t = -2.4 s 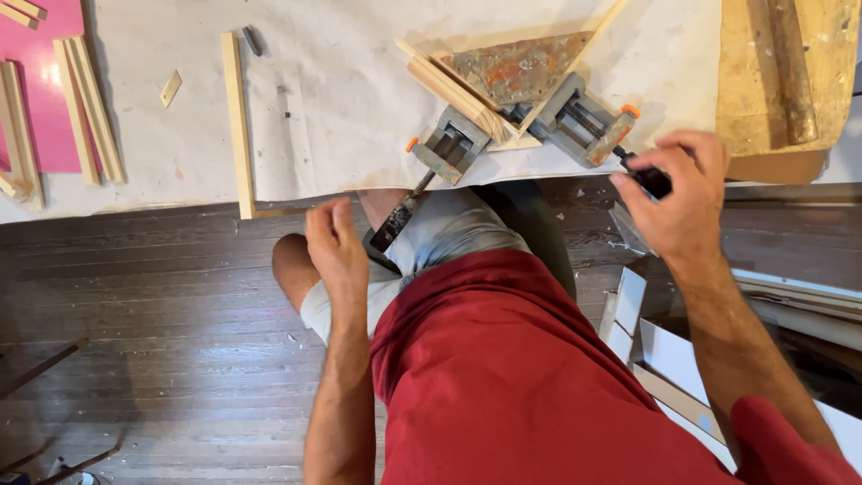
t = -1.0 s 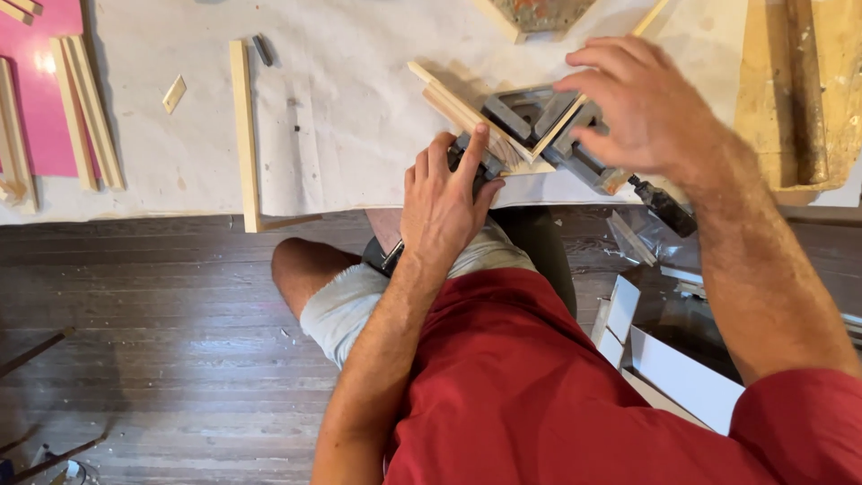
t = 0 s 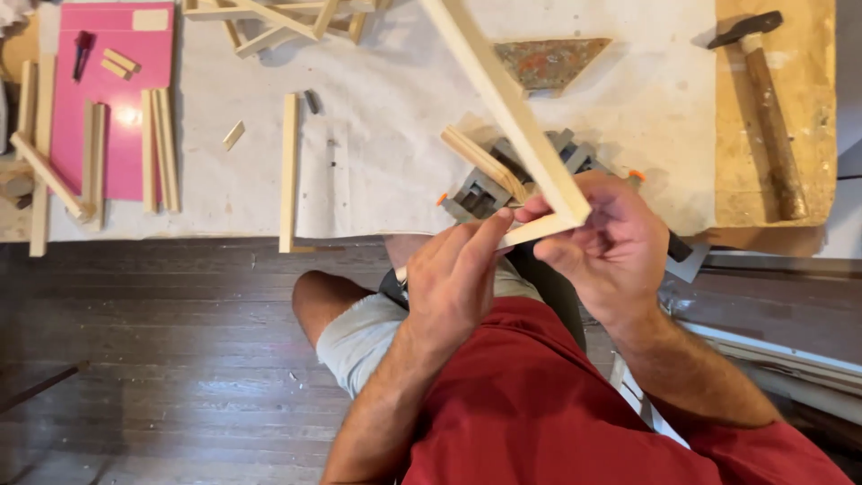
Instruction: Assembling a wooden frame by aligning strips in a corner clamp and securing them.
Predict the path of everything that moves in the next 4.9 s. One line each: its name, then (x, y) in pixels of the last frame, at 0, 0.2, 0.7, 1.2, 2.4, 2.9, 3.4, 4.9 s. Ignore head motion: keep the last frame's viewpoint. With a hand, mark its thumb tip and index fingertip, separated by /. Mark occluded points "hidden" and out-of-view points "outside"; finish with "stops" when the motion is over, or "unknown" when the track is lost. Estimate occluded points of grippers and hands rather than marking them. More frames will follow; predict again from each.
L-shaped wooden frame piece: (536, 155) (498, 175) (497, 208) (496, 206) (493, 213) (514, 219) (507, 221) (461, 225)
left hand: (496, 247)/(500, 220) (465, 280)/(478, 251) (454, 299)/(474, 275) (453, 295)/(463, 268) (452, 295)/(471, 284) (458, 301)/(483, 288) (462, 300)/(483, 291) (448, 304)/(443, 281)
right hand: (553, 235)/(568, 196) (541, 259)/(561, 177) (518, 326)/(500, 250) (528, 320)/(519, 203) (517, 329)/(500, 231) (521, 328)/(505, 240) (513, 273)/(532, 231) (615, 253)/(608, 192)

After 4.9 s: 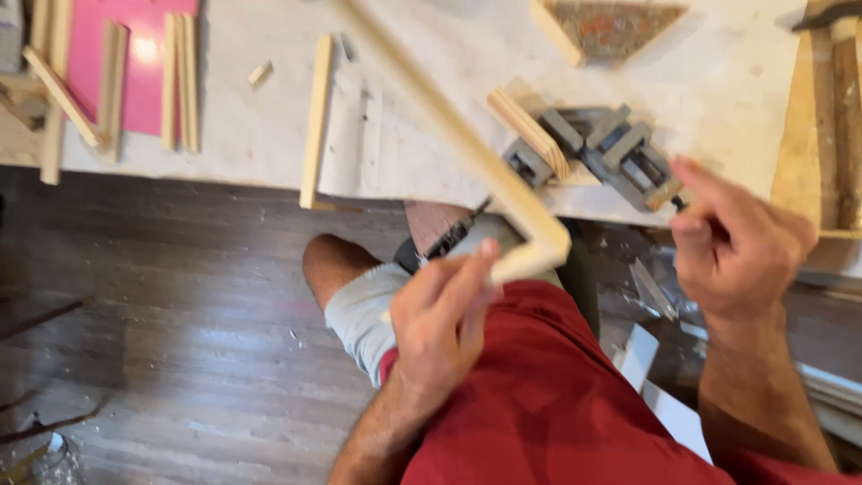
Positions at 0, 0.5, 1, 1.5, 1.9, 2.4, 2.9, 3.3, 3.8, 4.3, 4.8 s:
L-shaped wooden frame piece: (509, 191) (470, 269) (440, 329) (434, 182) (431, 185) (442, 186) (446, 186) (445, 185) (449, 191) (463, 193) (480, 192)
right hand: (676, 240)/(673, 173) (608, 240)/(598, 209) (560, 248)/(547, 226) (481, 293)/(458, 247) (494, 266)/(468, 211) (507, 292)/(479, 239) (510, 292)/(483, 229) (491, 294)/(469, 235) (511, 282)/(497, 209) (546, 317)/(518, 258) (529, 288)/(506, 214)

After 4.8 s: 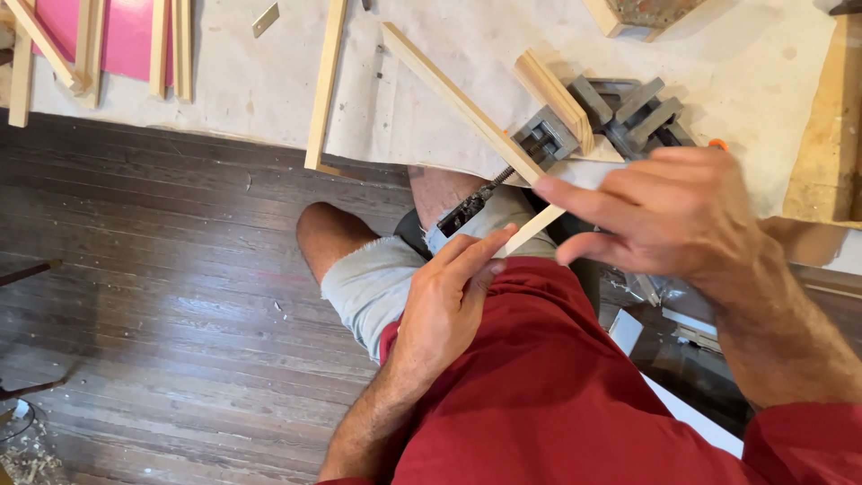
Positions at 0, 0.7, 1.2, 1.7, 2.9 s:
L-shaped wooden frame piece: (519, 159) (354, 161) (291, 274) (331, 310) (341, 256)
left hand: (493, 264)/(511, 225) (400, 234)/(425, 218) (357, 293)/(353, 280) (467, 283)/(486, 238) (490, 237)/(497, 196)
right hand: (567, 262)/(548, 183) (575, 244)/(581, 250) (510, 259)/(470, 296) (525, 264)/(540, 268) outside

